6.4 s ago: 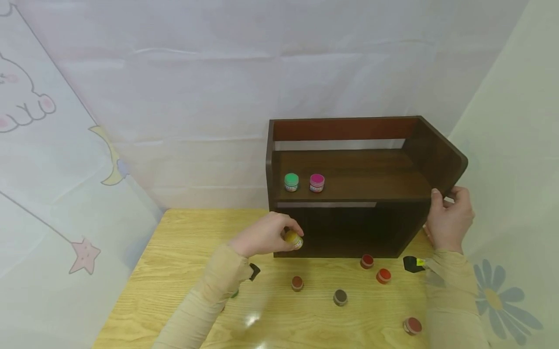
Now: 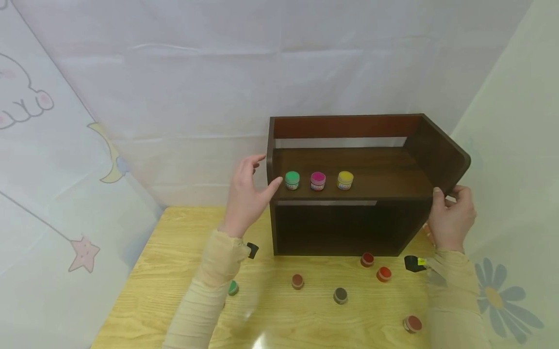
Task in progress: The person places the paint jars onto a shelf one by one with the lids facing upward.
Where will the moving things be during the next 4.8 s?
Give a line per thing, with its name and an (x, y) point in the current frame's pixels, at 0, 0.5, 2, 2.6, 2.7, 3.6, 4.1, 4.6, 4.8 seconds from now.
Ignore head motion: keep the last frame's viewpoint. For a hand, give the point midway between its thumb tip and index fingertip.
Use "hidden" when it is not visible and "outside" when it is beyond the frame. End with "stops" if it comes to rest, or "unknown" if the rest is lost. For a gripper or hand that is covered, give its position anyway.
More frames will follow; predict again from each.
left hand: (279, 166) (280, 180) stops
right hand: (452, 188) (452, 188) (387, 201) (327, 240) (318, 248) (298, 285) (298, 291) (297, 283) (299, 276)

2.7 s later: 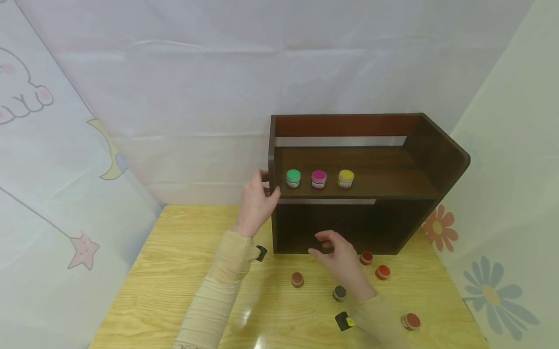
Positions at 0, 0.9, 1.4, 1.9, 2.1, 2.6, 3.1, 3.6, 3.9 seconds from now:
orange-brown paint jar: (297, 279) (297, 279) (294, 282) (297, 278) (300, 274) (307, 257) (317, 244) (335, 230) (345, 225)
right hand: (319, 246) (298, 283) (297, 289) (297, 280) (299, 274) (303, 259) (318, 245) (336, 230) (346, 223)

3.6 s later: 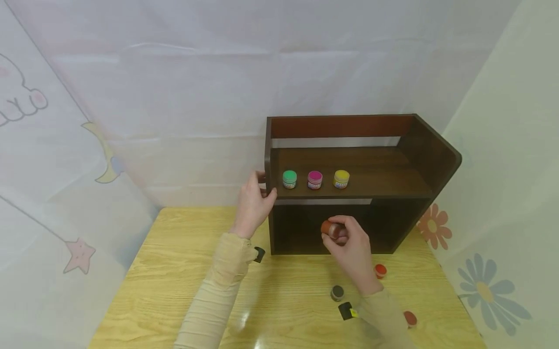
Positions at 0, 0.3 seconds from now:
orange-brown paint jar: (331, 230) (341, 224)
right hand: (332, 230) (342, 222)

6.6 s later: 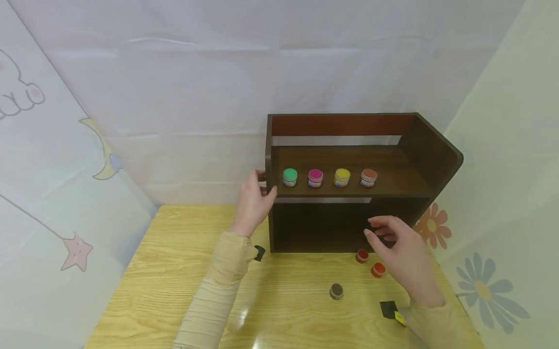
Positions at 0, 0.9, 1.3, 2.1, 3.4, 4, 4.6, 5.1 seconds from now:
dark gray-brown paint jar: (336, 291) (336, 291) (336, 291) (337, 290) (337, 288) (339, 275) (342, 266) (345, 259)
right hand: (373, 229) (351, 261) (343, 278) (336, 295) (338, 294) (340, 277) (342, 268) (347, 262)

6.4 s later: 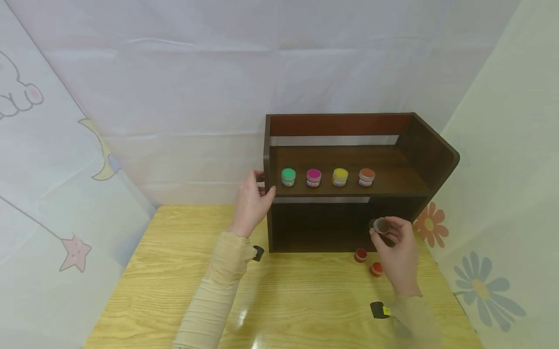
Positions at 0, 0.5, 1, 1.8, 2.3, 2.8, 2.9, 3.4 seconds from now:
dark gray-brown paint jar: (380, 226) (388, 218) (395, 206) (401, 191) (402, 181) (400, 176) (399, 175) (395, 176)
right hand: (386, 227) (393, 219) (402, 205) (407, 190) (409, 179) (407, 174) stops

